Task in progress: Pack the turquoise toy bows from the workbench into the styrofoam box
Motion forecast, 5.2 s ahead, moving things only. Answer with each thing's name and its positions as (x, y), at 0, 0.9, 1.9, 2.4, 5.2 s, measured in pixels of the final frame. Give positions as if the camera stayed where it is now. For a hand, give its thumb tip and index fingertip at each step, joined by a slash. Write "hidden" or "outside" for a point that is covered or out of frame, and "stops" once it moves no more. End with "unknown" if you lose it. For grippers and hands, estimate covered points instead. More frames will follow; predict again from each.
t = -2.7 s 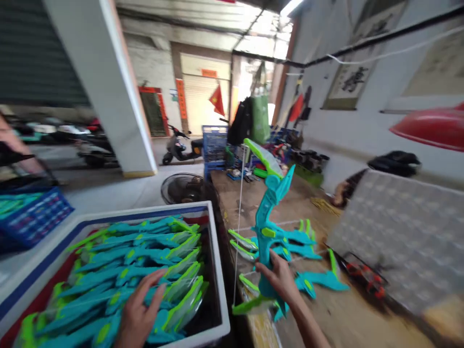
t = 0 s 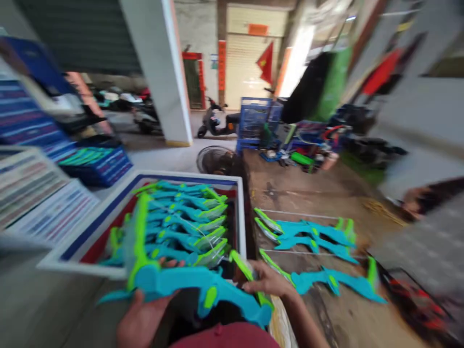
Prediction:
turquoise and green toy bow: (208, 292) (187, 328) (198, 310) (207, 292) (140, 206)
right hand: (246, 287)/(240, 277) (235, 316)/(234, 312) unknown

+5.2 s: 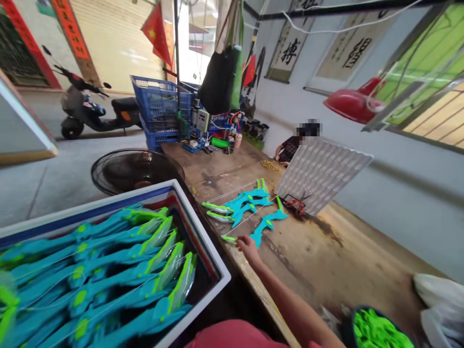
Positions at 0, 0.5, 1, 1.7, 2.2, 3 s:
turquoise and green toy bow: (266, 223) (264, 212) (262, 199) (209, 273) (163, 292) (164, 286)

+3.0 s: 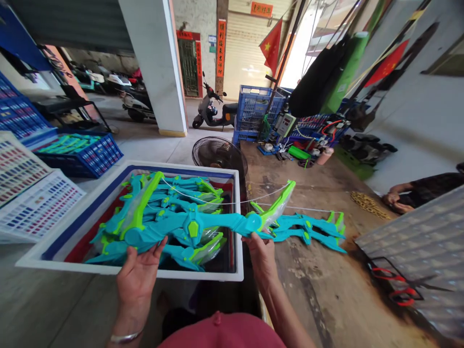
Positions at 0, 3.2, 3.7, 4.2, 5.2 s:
turquoise and green toy bow: (193, 226) (168, 289) (161, 283) (128, 268) (159, 204)
left hand: (130, 243)/(141, 233) (195, 308)/(176, 256) (186, 295)/(165, 245) (148, 266)/(177, 230) (138, 228)/(134, 214)

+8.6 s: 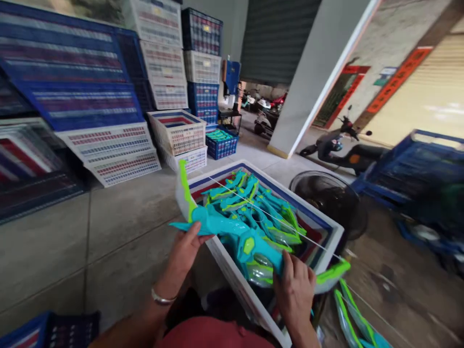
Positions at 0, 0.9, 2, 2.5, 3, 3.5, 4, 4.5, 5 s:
turquoise and green toy bow: (248, 244) (211, 234) (215, 259) (221, 248) (238, 245) (234, 274) (207, 291) (228, 285) (232, 281)
left hand: (200, 221)/(203, 217) (149, 236)/(155, 225) (158, 252)/(164, 240) (167, 250)/(173, 237) (193, 251)/(195, 241) (171, 253)/(171, 244) (258, 235)/(254, 220) (209, 254)/(208, 237) (187, 249)/(189, 244)
right hand: (279, 265)/(281, 247) (267, 258)/(266, 254) (308, 267)/(310, 263) (291, 288)/(286, 276) (296, 273)/(297, 271) (296, 273)/(300, 265) (261, 272)/(266, 257) (287, 276)/(289, 262) (293, 272)/(292, 269)

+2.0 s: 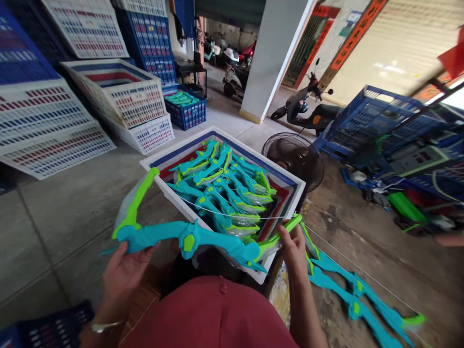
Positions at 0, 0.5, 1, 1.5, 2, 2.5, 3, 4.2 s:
turquoise and green toy bow: (189, 240) (196, 227) (214, 219) (213, 245) (183, 274) (209, 257) (211, 253) (198, 252)
left hand: (126, 244)/(130, 231) (138, 239)/(142, 225) (169, 232)/(169, 223) (145, 240)/(142, 231) (233, 206)/(228, 192) (187, 232)/(183, 216) (163, 232)/(165, 226) (195, 254)/(204, 219)
right hand: (278, 224)/(280, 219) (265, 243)/(261, 233) (269, 230)/(269, 227) (269, 229)/(272, 222) (238, 238)/(243, 222) (261, 234)/(263, 222) (266, 230)/(265, 228) (273, 229)/(266, 224)

